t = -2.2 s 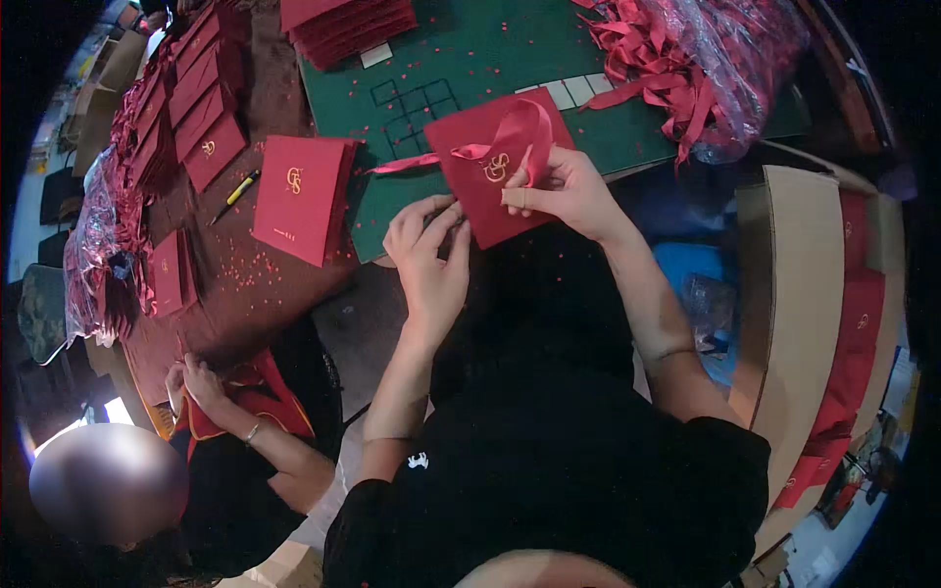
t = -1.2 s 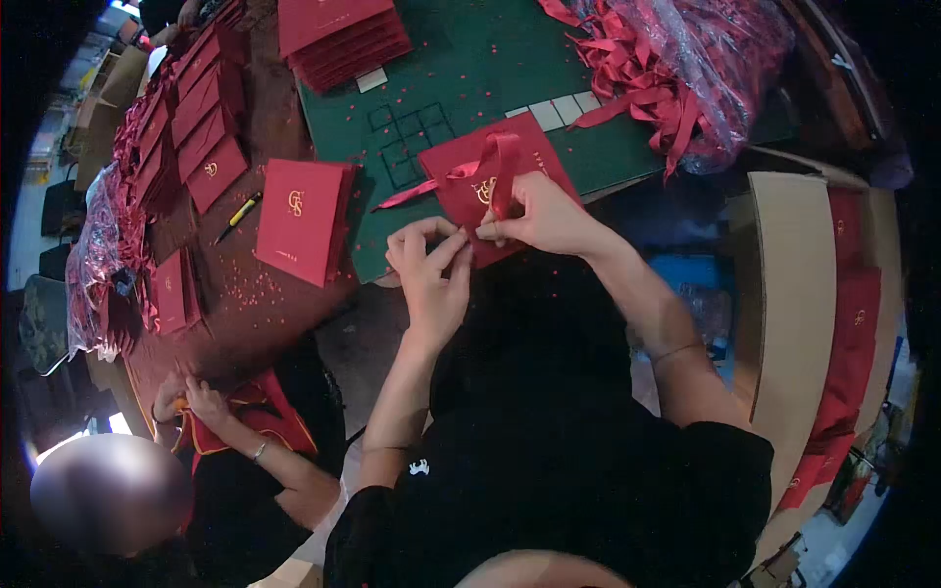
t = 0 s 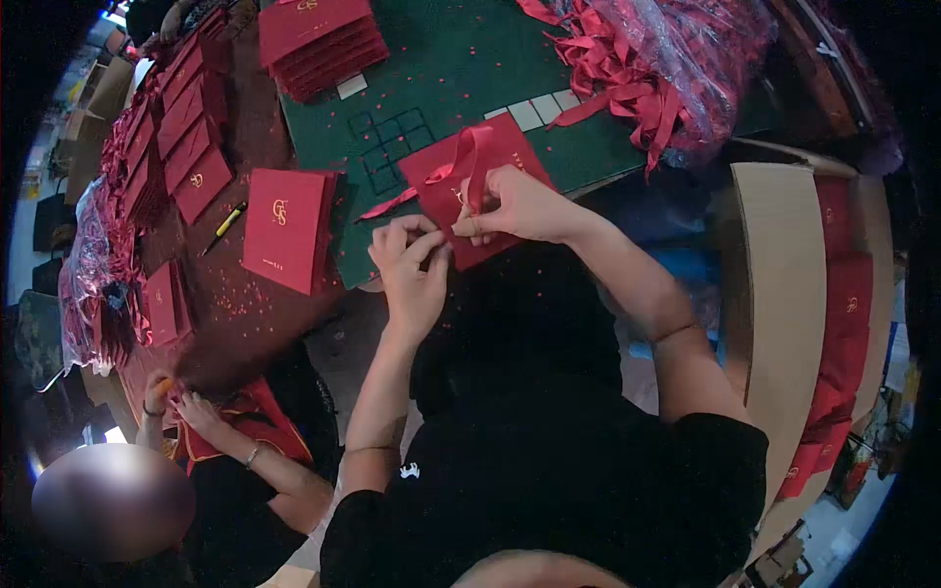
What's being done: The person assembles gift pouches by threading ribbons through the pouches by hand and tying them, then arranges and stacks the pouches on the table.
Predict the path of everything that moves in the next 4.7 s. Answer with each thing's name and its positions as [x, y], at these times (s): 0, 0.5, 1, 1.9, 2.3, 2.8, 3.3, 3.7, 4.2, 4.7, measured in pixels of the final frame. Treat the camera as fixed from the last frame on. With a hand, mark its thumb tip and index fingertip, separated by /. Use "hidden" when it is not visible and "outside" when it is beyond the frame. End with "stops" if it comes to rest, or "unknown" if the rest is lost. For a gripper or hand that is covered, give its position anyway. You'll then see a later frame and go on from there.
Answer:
red paper gift pouch with gold logo: [481, 188] [477, 189] [477, 196] [471, 212] [457, 189] [458, 191] [461, 202] [462, 208] [466, 210] [462, 220]
red satin ribbon: [456, 159] [461, 164] [444, 197] [381, 266] [351, 243] stops
red satin ribbon: hidden hidden hidden hidden hidden [541, 10] outside [872, 275] [471, 234] [498, 244]
left hand: [445, 247]/[444, 235] [447, 250]/[451, 237] [394, 274]/[392, 268] [341, 312]/[341, 298] [333, 269]/[335, 227] [395, 198]/[381, 165] [393, 215]/[373, 186] [391, 215]/[377, 201] [392, 212]/[377, 202] [394, 223]/[389, 213]
right hand: [456, 237]/[466, 230] [457, 241]/[473, 233] [467, 154]/[466, 164] [535, 235]/[511, 198] [480, 91]/[488, 75] [536, 42]/[539, 38] unknown

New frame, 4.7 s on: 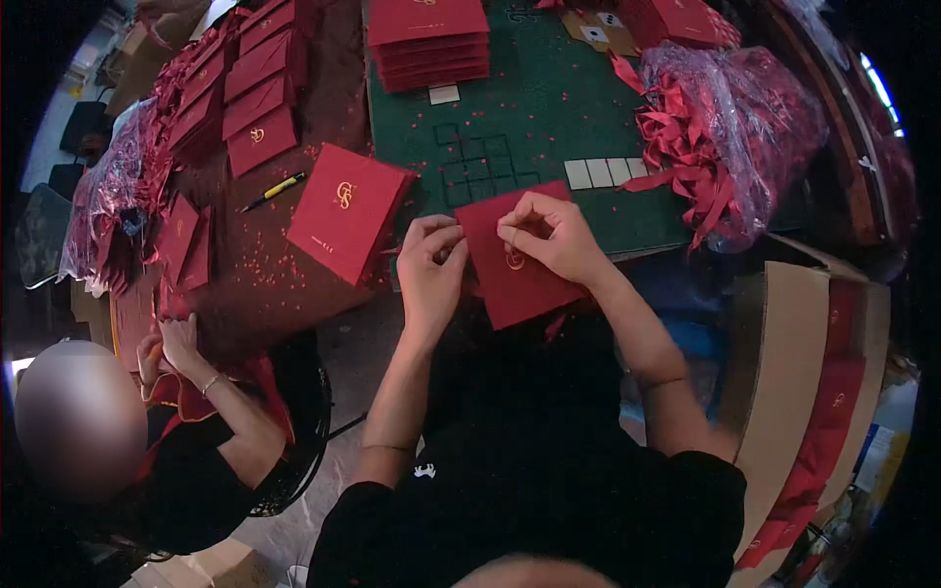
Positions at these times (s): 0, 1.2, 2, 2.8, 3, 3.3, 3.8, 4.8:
red paper gift pouch with gold logo: [523, 254] [524, 259] [535, 270] [543, 249] [542, 250] [540, 242] stops
red satin ribbon: [559, 287] [556, 255] [553, 265] [468, 226] [470, 227] [522, 230] [560, 248] [535, 212]
left hand: [463, 241]/[461, 229] [469, 253]/[469, 236] [488, 250]/[484, 235] [400, 240]/[405, 206] [501, 276]/[490, 223] [507, 269]/[490, 219] [507, 264]/[489, 212] [494, 290]/[494, 277]
right hand: [503, 232]/[508, 229] [487, 239]/[494, 233] [503, 237]/[511, 219] [505, 237]/[514, 220] [507, 238]/[514, 221] [557, 255]/[557, 235] [601, 323]/[576, 330] [521, 275]/[541, 274]

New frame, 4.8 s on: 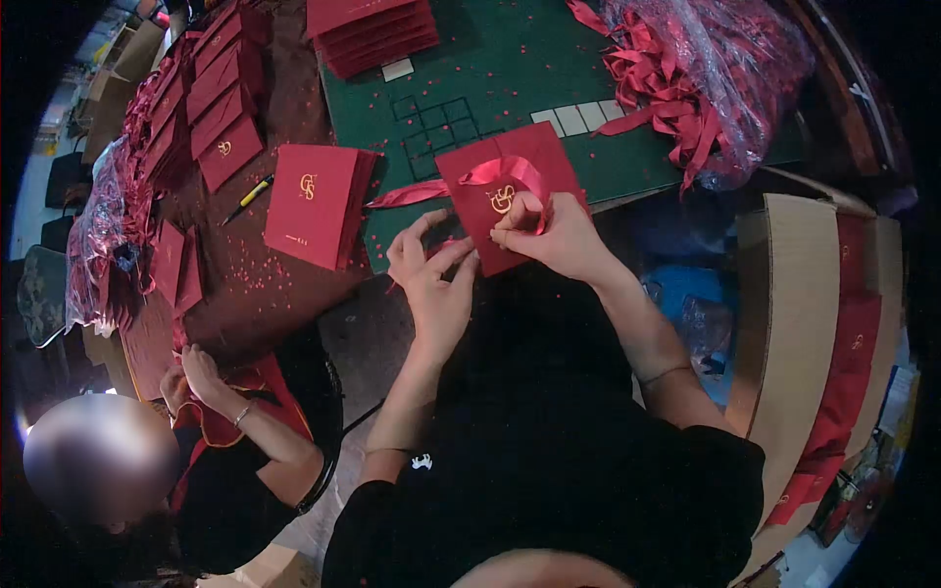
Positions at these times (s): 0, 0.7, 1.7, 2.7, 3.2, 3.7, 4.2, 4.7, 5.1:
red paper gift pouch with gold logo: [513, 197] [515, 195] [491, 145] outside outside stops
red paper gift pouch with gold logo: [312, 203] [312, 203] [312, 203] [312, 203] [305, 201] [463, 189] [470, 207] [458, 224] [455, 225]
red satin ribbon: [412, 196] [412, 196] [397, 191] outside hidden hidden hidden hidden hidden
red satin ribbon: [503, 171] [499, 165] [437, 183] outside outside stops
red satin ribbon: hidden hidden hidden hidden hidden hidden [646, 93] [583, 98] [566, 106]
red satin ribbon: hidden hidden hidden hidden hidden hidden hidden [569, 93] [523, 117]
left hand: [473, 258]/[471, 244] [475, 255]/[480, 242] [331, 258]/[313, 248] [350, 244]/[306, 218] [340, 242]/[324, 227] [515, 230]/[507, 175] [494, 202]/[445, 135] [437, 189]/[407, 180] [414, 197]/[411, 192]
right hand: [497, 238]/[518, 234] [495, 243]/[503, 239] [567, 151]/[538, 113] outside [353, 128]/[377, 125] [482, 143]/[462, 114] [600, 102]/[626, 102] [514, 119]/[529, 116] [606, 137]/[607, 133]

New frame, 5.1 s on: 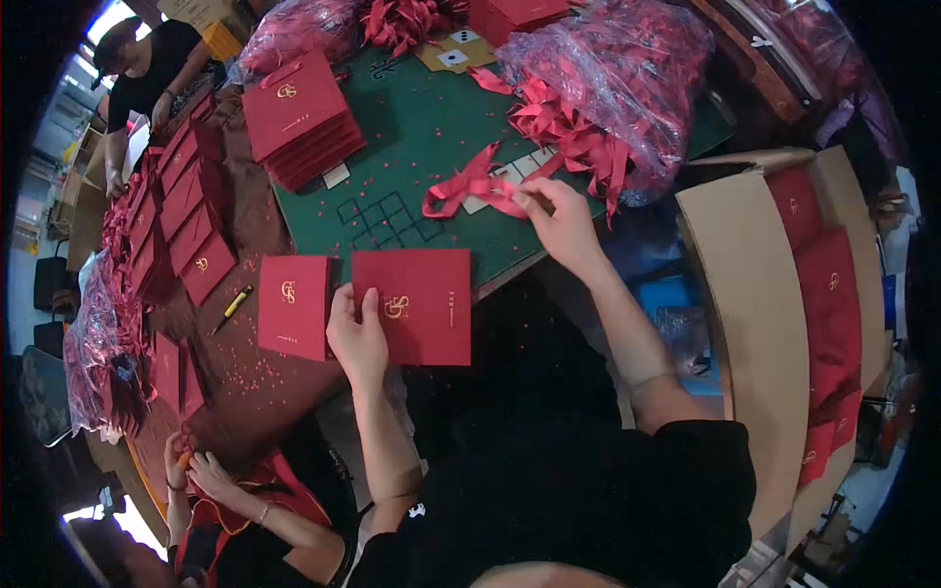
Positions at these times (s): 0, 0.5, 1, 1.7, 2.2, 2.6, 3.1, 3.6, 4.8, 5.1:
red paper gift pouch with gold logo: [412, 306] [414, 310] [415, 310] [422, 319] [438, 300] [438, 297] [437, 298] [438, 301] [473, 261] [462, 262]
red satin ribbon: [482, 176] [457, 126] [414, 242] [403, 247] [467, 289] [487, 244] [488, 243] [477, 287] [510, 239] [461, 199]
red satin ribbon: [444, 198] [443, 199] [445, 185] [484, 115] stops
left hand: [369, 290]/[366, 286] [371, 291]/[355, 278] [374, 294]/[359, 279] [361, 308]/[362, 298] [379, 291]/[383, 287] [380, 293]/[380, 283] [383, 297]/[379, 282] [384, 297]/[378, 278] [396, 275]/[401, 253] [376, 294]/[374, 279]
right hand: [518, 196]/[521, 191] [464, 178]/[460, 167] [478, 181]/[477, 172] [383, 241]/[375, 237] [435, 267]/[428, 258] [408, 288]/[417, 282] [401, 290]/[415, 287] [393, 289]/[420, 287] [423, 253]/[430, 249] [416, 260]/[423, 249]

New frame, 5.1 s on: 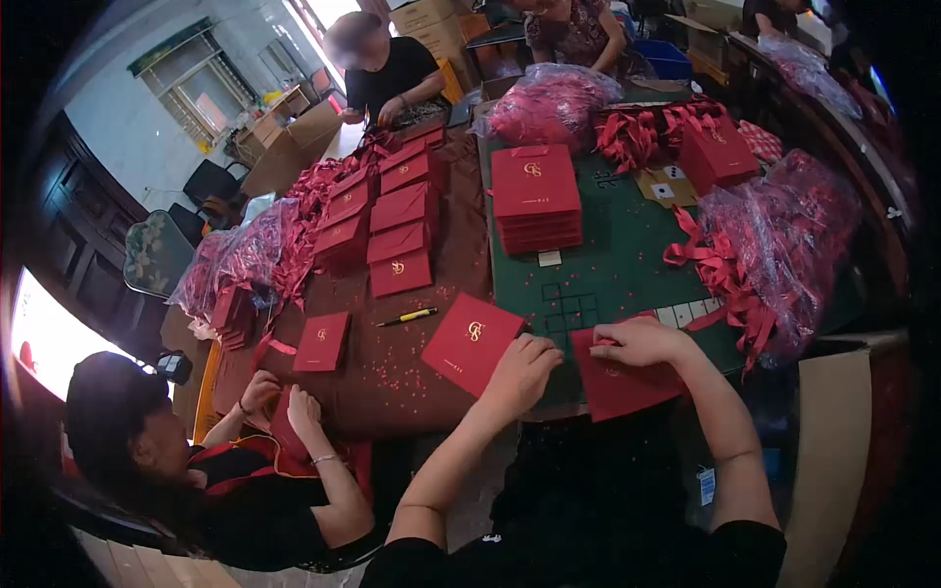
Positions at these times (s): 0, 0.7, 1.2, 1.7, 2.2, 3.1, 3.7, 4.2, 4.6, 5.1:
red satin ribbon: [647, 319] [642, 320] [608, 344] [588, 346] [610, 361] [610, 331] [615, 328] [613, 326] [608, 324] [604, 326]
left hand: [554, 365]/[559, 353] [580, 364]/[577, 344] [568, 366]/[575, 351] [583, 383]/[576, 346] [598, 380]/[586, 339] [579, 384]/[579, 363] [584, 391]/[583, 379] [584, 392]/[589, 378] stops
right hand: [595, 353]/[600, 347] [597, 350]/[600, 351] [598, 353]/[610, 350] [593, 355]/[608, 349] [647, 420]/[654, 424] [619, 361]/[620, 357] [604, 376]/[610, 371] [601, 382]/[609, 379] [605, 379]/[616, 376] [601, 376]/[613, 373]

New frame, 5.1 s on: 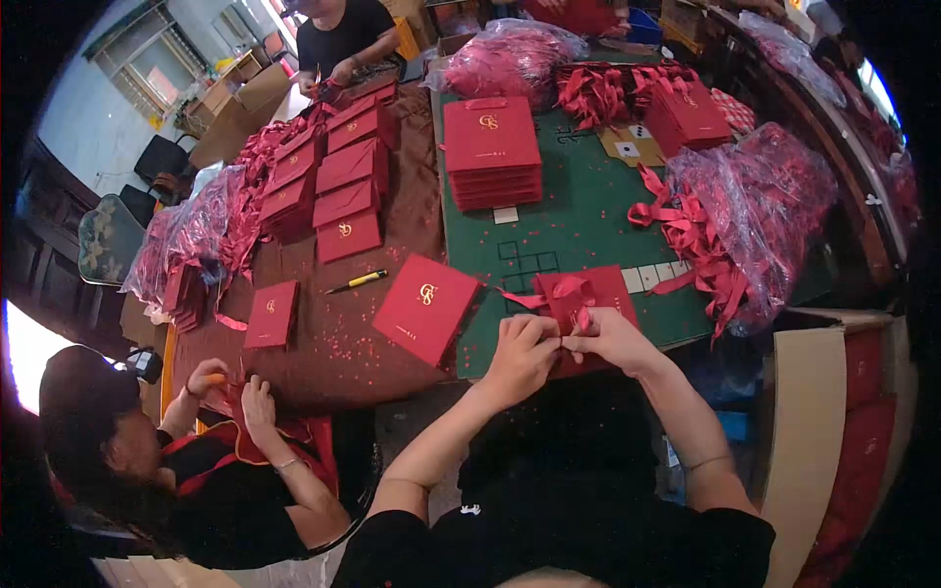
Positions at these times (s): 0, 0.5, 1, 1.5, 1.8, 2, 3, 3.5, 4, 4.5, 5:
red paper gift pouch with gold logo: [585, 319] [582, 321] [586, 316] [592, 328] [608, 370] [577, 319] stops
red satin ribbon: [568, 288] [561, 289] [583, 303] [558, 343] [551, 365] [558, 345] stops
red satin ribbon: [645, 215] [645, 215] [645, 215] [645, 215] [645, 215] [645, 215] [645, 211] [619, 262] [600, 241] stops
left hand: [548, 351]/[558, 343] [521, 355]/[525, 347] [510, 336]/[519, 330] [471, 363]/[475, 356] [478, 364]/[480, 359] [459, 332]/[478, 309] [522, 330]/[520, 316] [531, 323]/[525, 295] [528, 318]/[526, 295] [526, 307]/[526, 295] [528, 308]/[528, 298]
right hand: [564, 341]/[577, 337] [575, 309]/[584, 328] [582, 299]/[579, 327] [585, 390]/[585, 346] [611, 336]/[631, 321] [590, 260]/[595, 247] [666, 213]/[670, 209] [598, 279]/[587, 270] [561, 281]/[561, 281] [553, 284]/[556, 282] [547, 291]/[557, 290]

